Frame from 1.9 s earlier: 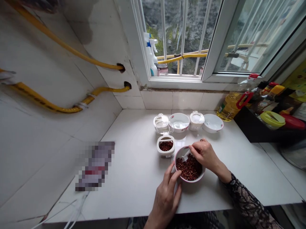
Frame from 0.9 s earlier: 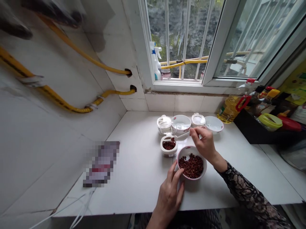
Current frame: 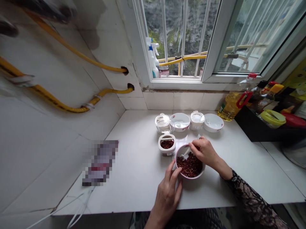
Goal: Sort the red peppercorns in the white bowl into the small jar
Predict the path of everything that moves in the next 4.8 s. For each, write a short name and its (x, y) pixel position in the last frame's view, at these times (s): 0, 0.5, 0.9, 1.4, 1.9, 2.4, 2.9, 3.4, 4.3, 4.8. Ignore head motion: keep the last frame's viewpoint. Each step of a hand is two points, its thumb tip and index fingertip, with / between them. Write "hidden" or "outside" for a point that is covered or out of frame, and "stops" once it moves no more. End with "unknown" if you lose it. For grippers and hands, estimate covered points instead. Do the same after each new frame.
small white plastic spoon: (187, 152) (189, 151) (189, 151) (188, 151) (188, 150) (174, 141) (188, 152) (189, 152) (186, 143) (175, 141)
right hand: (189, 143)/(197, 153) (193, 141)/(201, 150) (193, 140)/(200, 150) (193, 141)/(202, 151) (193, 137)/(198, 147) (180, 139)/(184, 145) (191, 142)/(198, 151) (195, 140)/(201, 150) (192, 133)/(197, 143) (181, 138)/(185, 145)

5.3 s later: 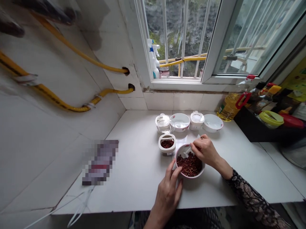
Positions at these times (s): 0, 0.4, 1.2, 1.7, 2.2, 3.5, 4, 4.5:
small white plastic spoon: (188, 151) (189, 151) (189, 153) (190, 152) (180, 134) (189, 151) stops
right hand: (192, 143)/(197, 152) (195, 140)/(201, 151) (194, 142)/(199, 152) (195, 141)/(201, 151) (188, 127)/(192, 138) (194, 141)/(200, 150) (195, 140)/(200, 149) (196, 140)/(202, 149)

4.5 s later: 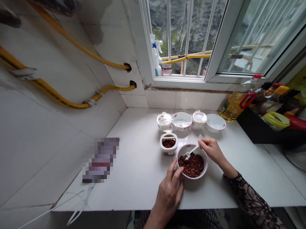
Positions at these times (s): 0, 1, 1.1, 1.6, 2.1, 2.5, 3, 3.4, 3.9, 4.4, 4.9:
small white plastic spoon: (192, 151) (192, 147) (191, 144) (177, 141) (191, 150) (189, 153) (191, 152) (191, 148) (176, 141) (199, 148) (193, 155)
right hand: (198, 140)/(204, 150) (198, 138)/(204, 147) (198, 134)/(202, 145) (183, 138)/(186, 144) (197, 141)/(205, 151) (193, 144)/(200, 154) (196, 141)/(201, 151) (196, 138)/(202, 148) (181, 137)/(185, 144) (200, 146)/(206, 153) (196, 147)/(201, 156)

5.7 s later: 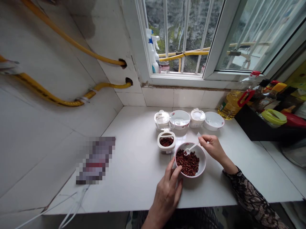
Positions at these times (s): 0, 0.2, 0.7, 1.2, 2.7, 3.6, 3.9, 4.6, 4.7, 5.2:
small white plastic spoon: (192, 148) (191, 149) (191, 149) (189, 140) (191, 148) (190, 148) (188, 148) (186, 148) (186, 148) (181, 137)
right hand: (198, 137)/(207, 146) (198, 138)/(207, 146) (195, 138)/(204, 147) (195, 130)/(200, 141) (196, 136)/(204, 144) (195, 137)/(201, 145) (193, 138)/(201, 145) (191, 138)/(194, 146) (191, 137)/(194, 146) (190, 133)/(190, 141)

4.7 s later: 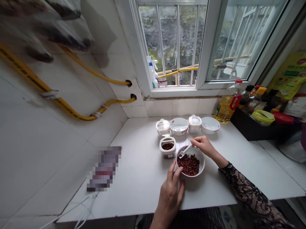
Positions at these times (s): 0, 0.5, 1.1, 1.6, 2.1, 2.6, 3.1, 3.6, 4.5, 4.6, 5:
small white plastic spoon: (185, 150) (179, 140) (188, 151) (189, 149) (189, 150) (179, 140) (190, 145) (188, 149) (179, 136) (176, 142) (189, 148)
right hand: (189, 140)/(193, 148) (187, 135)/(188, 143) (191, 142)/(200, 148) (193, 139)/(200, 146) (192, 139)/(199, 146) (187, 135)/(189, 144) (194, 135)/(202, 143) (191, 139)/(199, 147) (187, 132)/(189, 140) (183, 137)/(185, 144) (192, 137)/(201, 144)

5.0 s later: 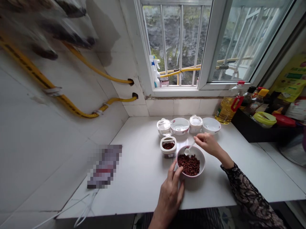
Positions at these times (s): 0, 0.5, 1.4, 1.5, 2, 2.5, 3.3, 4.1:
small white plastic spoon: (190, 148) (187, 153) (188, 151) (189, 151) (188, 147) (176, 144) (188, 149) (188, 149)
right hand: (193, 137)/(202, 145) (190, 142)/(197, 150) (192, 140)/(198, 148) (192, 140)/(198, 148) (192, 136)/(198, 145) (183, 138)/(185, 146) (191, 139)/(199, 147) (192, 138)/(199, 146)

